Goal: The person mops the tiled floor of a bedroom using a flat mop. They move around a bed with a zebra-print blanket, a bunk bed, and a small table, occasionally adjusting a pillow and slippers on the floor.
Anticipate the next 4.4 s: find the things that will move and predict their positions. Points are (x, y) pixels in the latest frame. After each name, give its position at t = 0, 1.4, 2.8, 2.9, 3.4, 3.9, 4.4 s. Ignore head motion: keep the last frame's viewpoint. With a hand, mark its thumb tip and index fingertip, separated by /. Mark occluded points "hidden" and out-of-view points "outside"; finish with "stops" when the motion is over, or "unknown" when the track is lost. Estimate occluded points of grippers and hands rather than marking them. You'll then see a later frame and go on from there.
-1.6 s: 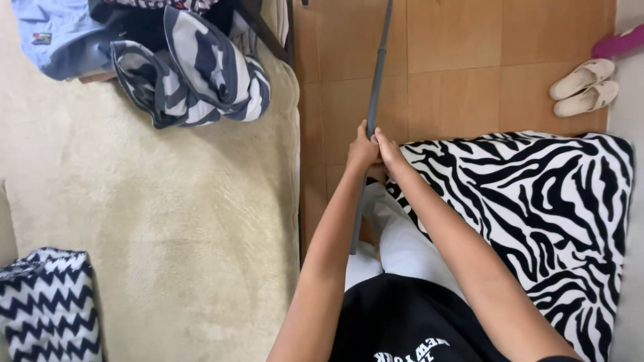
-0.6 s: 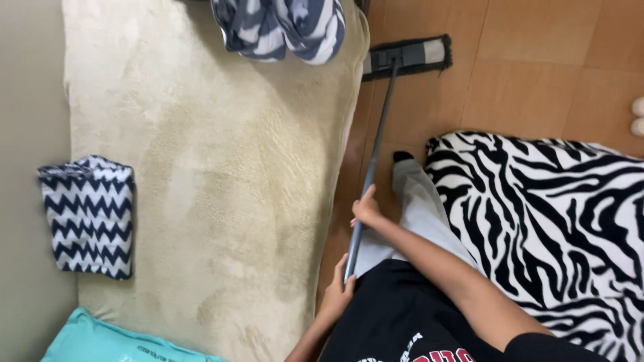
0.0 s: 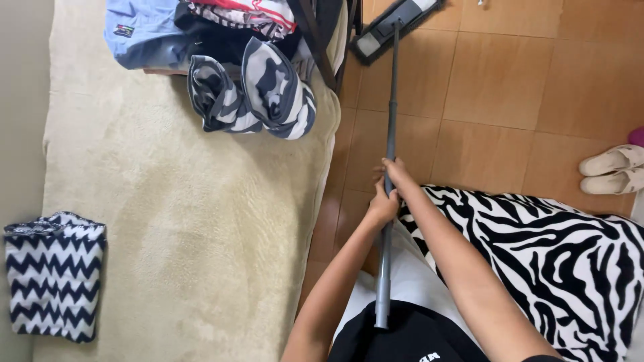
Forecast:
grey flat mop: (392, 105) (524, 106) (584, 23) (610, 6) outside outside outside
left hand: (393, 190)/(379, 176) (461, 181)/(459, 154) (498, 13)/outside (527, 1)/outside outside outside outside
right hand: (382, 156)/(383, 159) (460, 167)/(444, 172) (509, 42)/(507, 49) (536, 27)/(536, 33) outside outside outside

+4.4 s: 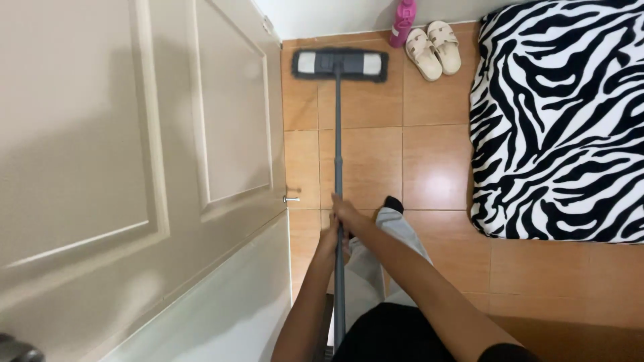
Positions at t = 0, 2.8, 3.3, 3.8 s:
grey flat mop: (338, 161) hidden hidden (362, 75)
cream slipper: (423, 54) (432, 31) (470, 3) (465, 5)
cream slipper: (445, 47) (452, 42) (486, 13) (486, 15)
right hand: (334, 194)/(333, 213) (444, 48)/(435, 49) (476, 27)/(464, 27) (449, 43)/(443, 51)

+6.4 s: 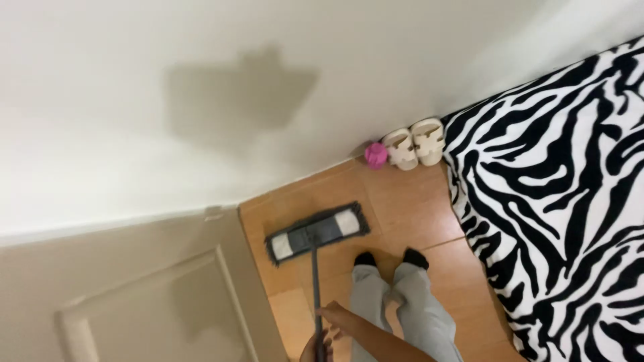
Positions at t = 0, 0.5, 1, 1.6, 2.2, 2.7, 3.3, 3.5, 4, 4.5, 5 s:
grey flat mop: (316, 287) (330, 357) outside outside outside outside (418, 342) outside outside outside outside
left hand: (320, 322)/(324, 327) outside outside outside outside outside outside outside outside outside outside
right hand: (316, 309)/(323, 311) outside outside outside outside outside (413, 348)/(417, 332) outside outside outside outside

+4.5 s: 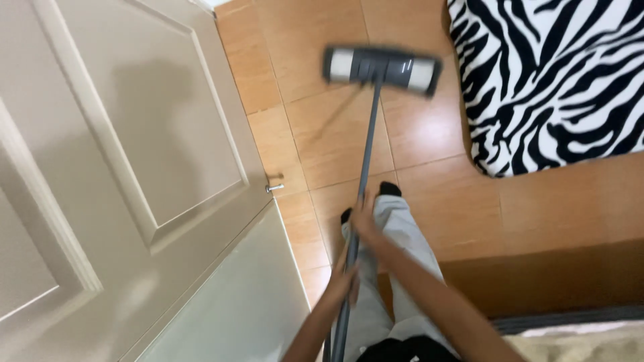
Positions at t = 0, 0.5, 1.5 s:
grey flat mop: (365, 166) (339, 177) (320, 205)
left hand: (357, 268)/(349, 248) (344, 279)/(337, 260) (331, 292)/(320, 274)
right hand: (359, 199)/(367, 191) (339, 213)/(346, 200) (323, 238)/(332, 219)

